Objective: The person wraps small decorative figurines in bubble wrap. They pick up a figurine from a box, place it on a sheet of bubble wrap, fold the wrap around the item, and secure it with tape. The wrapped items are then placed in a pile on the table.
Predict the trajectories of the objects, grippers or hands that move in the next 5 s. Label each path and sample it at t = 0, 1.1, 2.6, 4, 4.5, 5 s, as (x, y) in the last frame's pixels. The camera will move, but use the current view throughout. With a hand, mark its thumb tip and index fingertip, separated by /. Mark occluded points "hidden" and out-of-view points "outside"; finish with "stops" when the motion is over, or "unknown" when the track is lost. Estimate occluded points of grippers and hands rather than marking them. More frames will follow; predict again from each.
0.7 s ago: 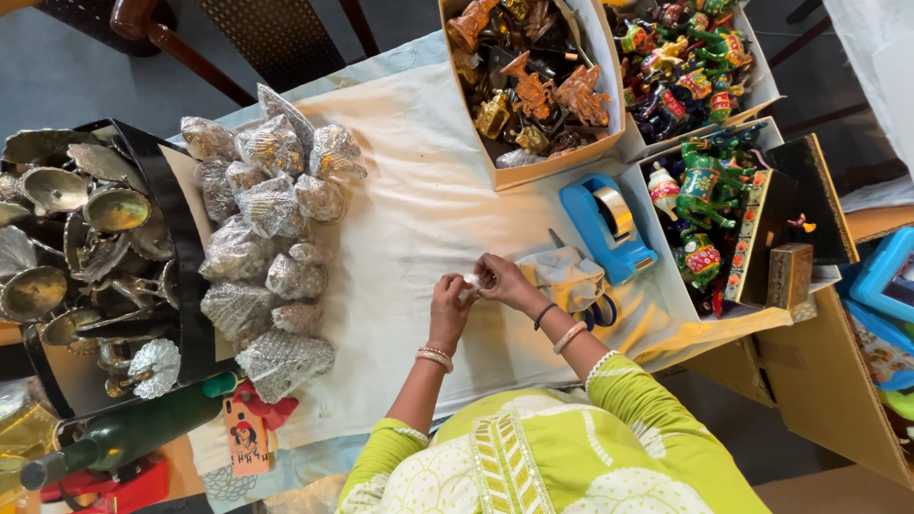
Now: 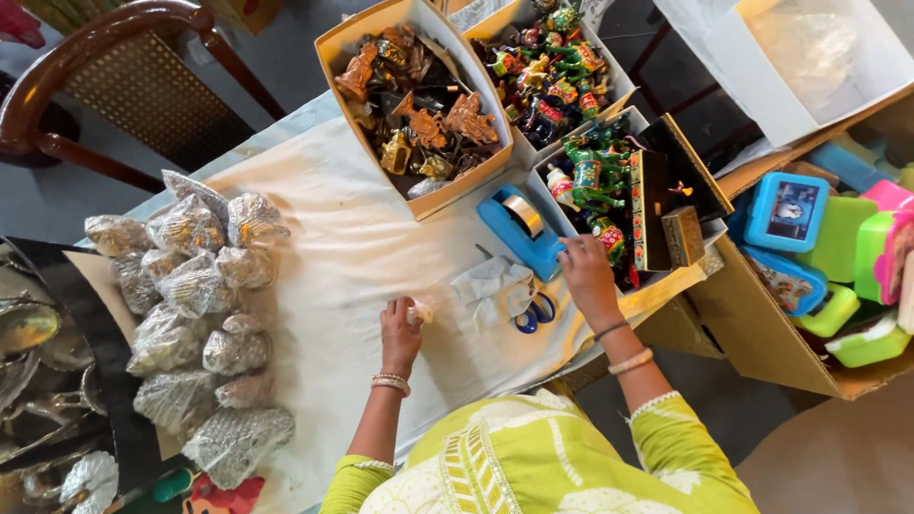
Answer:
right hand: (558, 254)/(562, 240) (571, 261)/(576, 257) (418, 318)/(422, 311) (426, 321)/(427, 307) (433, 324)/(426, 307) (423, 321)/(419, 304)

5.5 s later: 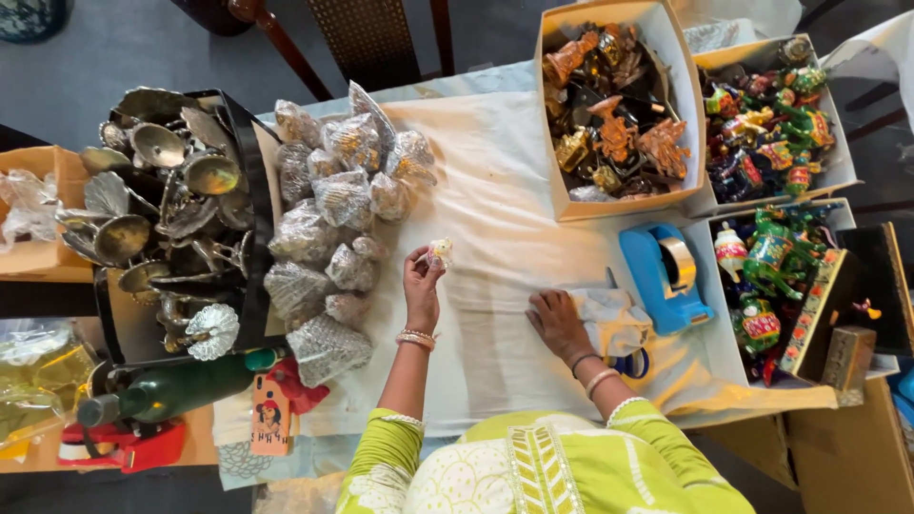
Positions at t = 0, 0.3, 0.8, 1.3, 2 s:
small bubble-wrapped figurine: (440, 253) (431, 238) (378, 147) stops
left hand: (437, 260)/(427, 247) (432, 246)/(418, 232) (382, 154)/(367, 148) (381, 157)/(366, 151) (462, 289)/(459, 277)

